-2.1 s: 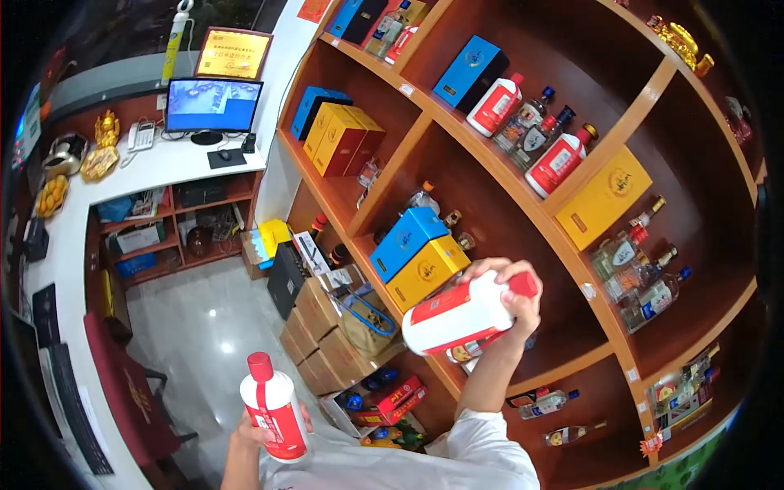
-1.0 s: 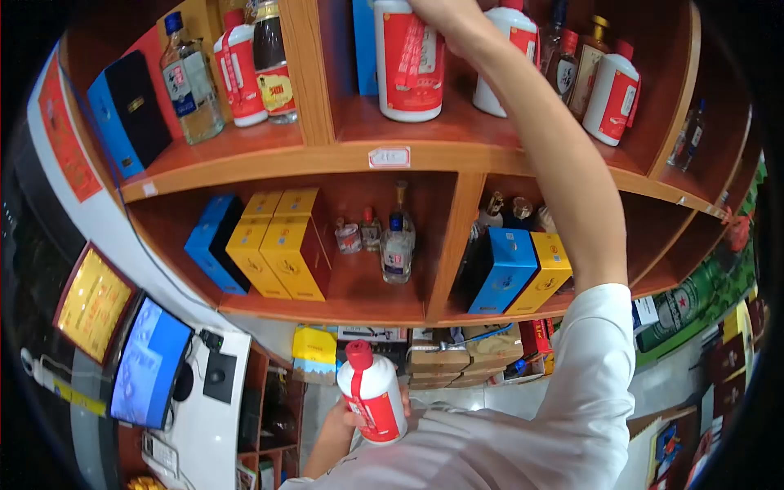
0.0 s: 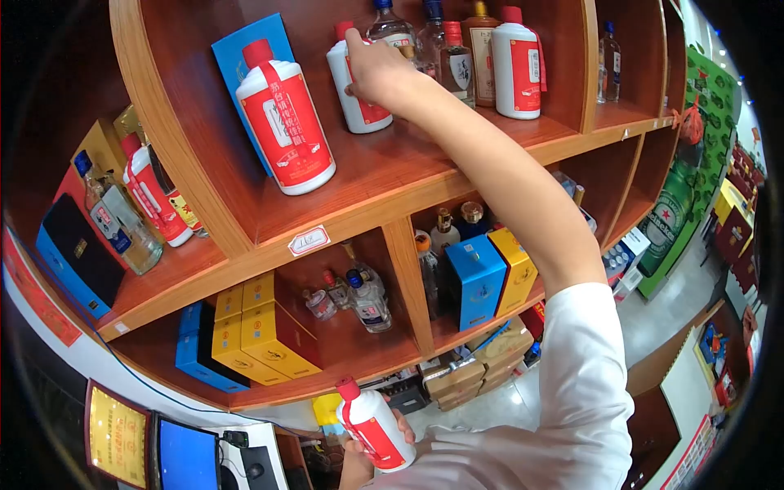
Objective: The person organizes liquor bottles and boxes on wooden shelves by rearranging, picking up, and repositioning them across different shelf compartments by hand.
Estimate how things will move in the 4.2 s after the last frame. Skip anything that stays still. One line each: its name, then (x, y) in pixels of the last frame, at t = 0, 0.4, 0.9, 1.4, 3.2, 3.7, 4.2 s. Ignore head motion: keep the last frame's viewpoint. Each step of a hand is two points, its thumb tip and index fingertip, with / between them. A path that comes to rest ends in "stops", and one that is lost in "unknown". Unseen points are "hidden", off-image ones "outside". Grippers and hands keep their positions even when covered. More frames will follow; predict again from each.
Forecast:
white liquor bottle with red label and cap: (375, 429) (383, 426) (387, 429) (383, 433) hidden hidden (300, 312)
white liquor bottle with red label and cap: (359, 86) (354, 87) (338, 90) (323, 103) stops
tall blue liquor box: (245, 73) (245, 73) (245, 73) (245, 73) hidden hidden (454, 79)
left hand: (354, 446)/(385, 398) (367, 441)/(394, 395) (372, 446)/(400, 397) (367, 455)/(394, 404) unknown
right hand: (348, 87)/(357, 44) (343, 85)/(351, 39) (320, 94)/(333, 47) (261, 84)/(307, 37) unknown

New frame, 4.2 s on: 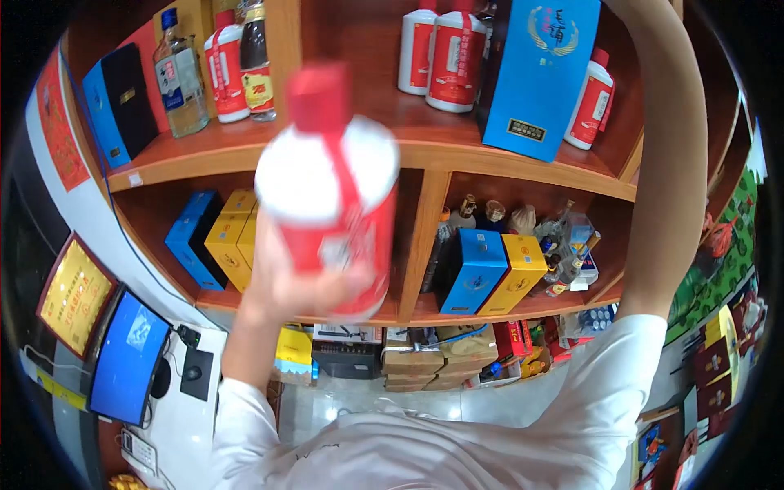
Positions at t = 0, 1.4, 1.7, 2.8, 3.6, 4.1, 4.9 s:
white liquor bottle with red label and cap: (456, 60) (456, 60) (456, 60) (456, 60) (456, 60) (427, 60) (412, 36)
white liquor bottle with red label and cap: (328, 208) (360, 54) (360, 45) stops
white liquor bottle with red label and cap: (418, 51) (418, 51) (418, 51) (405, 43) (403, 44) (402, 43) (403, 52)
tall blue liquor box: (539, 73) (535, 58) stops
left hand: (362, 276)/(347, 168) (352, 148)/(363, 139) (387, 106)/(390, 98) (403, 107)/(408, 77) (404, 109)/(424, 81) (405, 99)/(414, 77) (448, 99)/(454, 67)
right hand: outside (339, 3)/outside (342, 2)/outside outside outside outside outside

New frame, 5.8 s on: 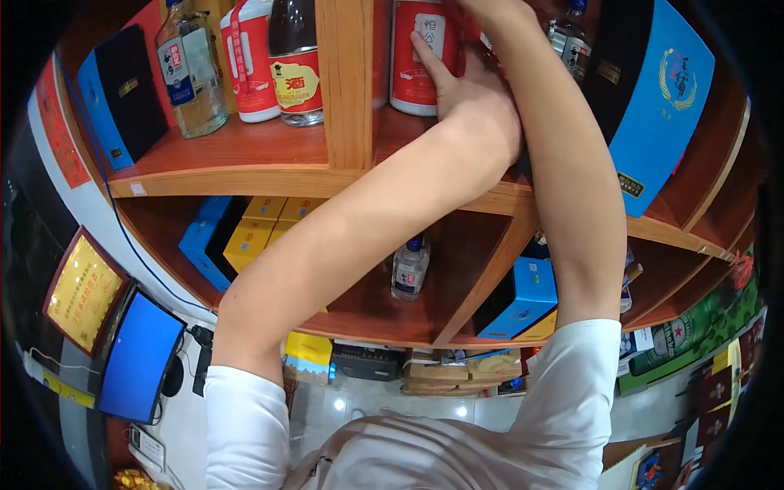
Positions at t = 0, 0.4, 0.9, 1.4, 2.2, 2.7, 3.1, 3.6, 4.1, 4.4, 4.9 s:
white liquor bottle with red label and cap: (423, 55) (424, 42) (421, 41) (424, 44) (428, 57) (470, 38) stops
white liquor bottle with red label and cap: (251, 61) (251, 61) (257, 62) (242, 61) (239, 75) (184, 65) hidden (602, 48) (525, 67) (507, 55) (506, 39)
left hand: (504, 123)/(505, 68) outside outside outside outside outside unknown

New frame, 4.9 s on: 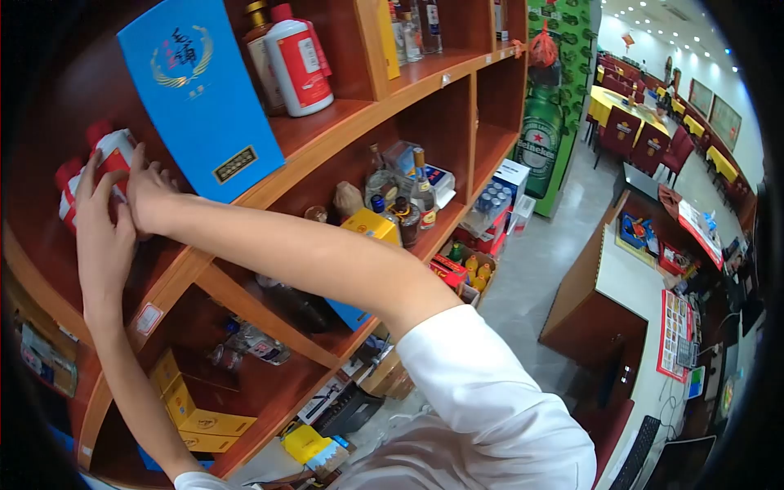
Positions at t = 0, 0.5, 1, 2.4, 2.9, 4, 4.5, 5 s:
white liquor bottle with red label and cap: (120, 165) (124, 182) stops
tall glass bottle with yellow and red label: (56, 312) (56, 312) (56, 312) (50, 335) (53, 330) (47, 323) stops
left hand: (110, 201)/(116, 173) (102, 255)/(90, 241) unknown
right hand: (130, 231)/(150, 140) (119, 224)/(101, 146) (61, 258)/(49, 246) unknown

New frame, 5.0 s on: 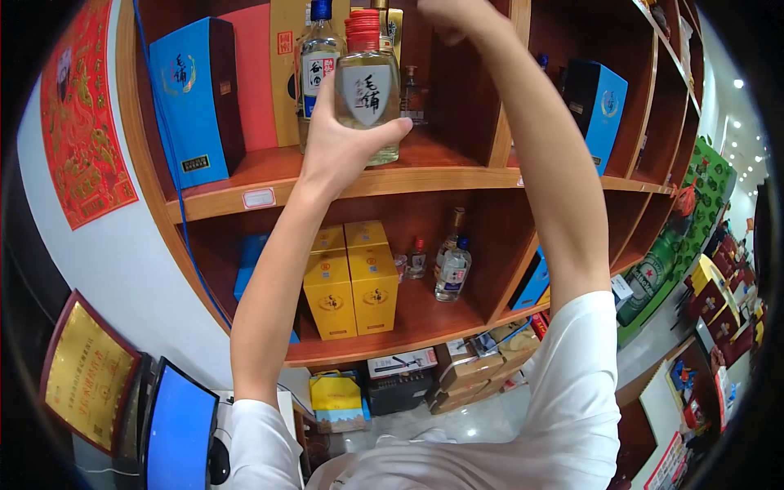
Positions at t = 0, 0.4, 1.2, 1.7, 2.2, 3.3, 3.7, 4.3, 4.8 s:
pair of small flat glass bottles with red caps: (366, 98) (336, 98) (325, 100) (525, 408) (624, 381) (667, 167) (644, 153) stops
small clear bottle with gold cap and orange lettering: (413, 98) (414, 101) (469, 118) (604, 375) (607, 439) (692, 211) (657, 163) (643, 161) (641, 160)
left hand: (407, 123)/(363, 72) (377, 124)/(346, 77) (333, 113)/(328, 94) (554, 443)/(529, 367) (634, 397)/(634, 368) (669, 178)/(660, 156) (647, 165)/(636, 141) stops
right hand: (420, 20)/(427, 21) (404, 69)/(412, 61) (435, 62)/(444, 58) (641, 344)/(635, 336) (640, 404)/(634, 400) (693, 197)/(690, 196) (655, 146)/(649, 143) (642, 144)/(637, 138) (646, 145)/(635, 135)

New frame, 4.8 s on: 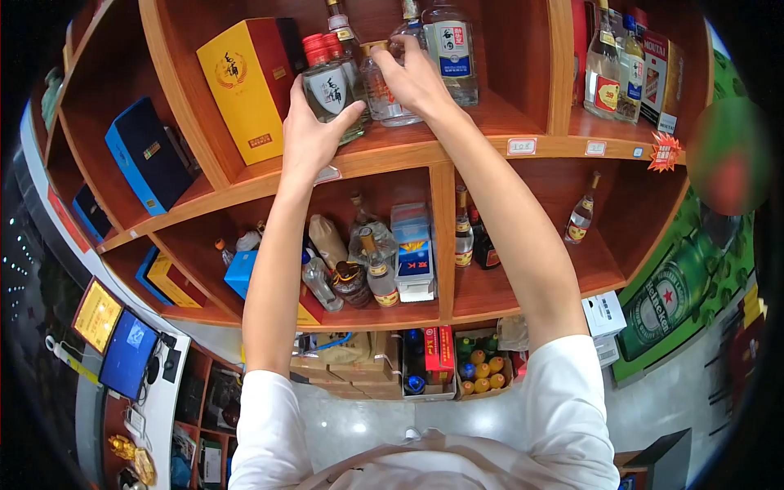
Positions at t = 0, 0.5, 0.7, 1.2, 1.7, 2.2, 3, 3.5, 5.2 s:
left hand: (364, 107)/(302, 73) (366, 103)/(316, 74) (372, 105)/(313, 75) (302, 208)/(295, 194) (287, 466)/(292, 469) (212, 467)/(217, 470) (156, 354)/(158, 351) (140, 340)/(143, 338) unknown
right hand: (373, 52)/(397, 39) (369, 56)/(392, 41) (370, 47)/(389, 41) (390, 37)/(407, 28) (242, 218)/(259, 222) (328, 416)/(333, 417) (119, 312)/(122, 310) (67, 220)/(62, 210) unknown

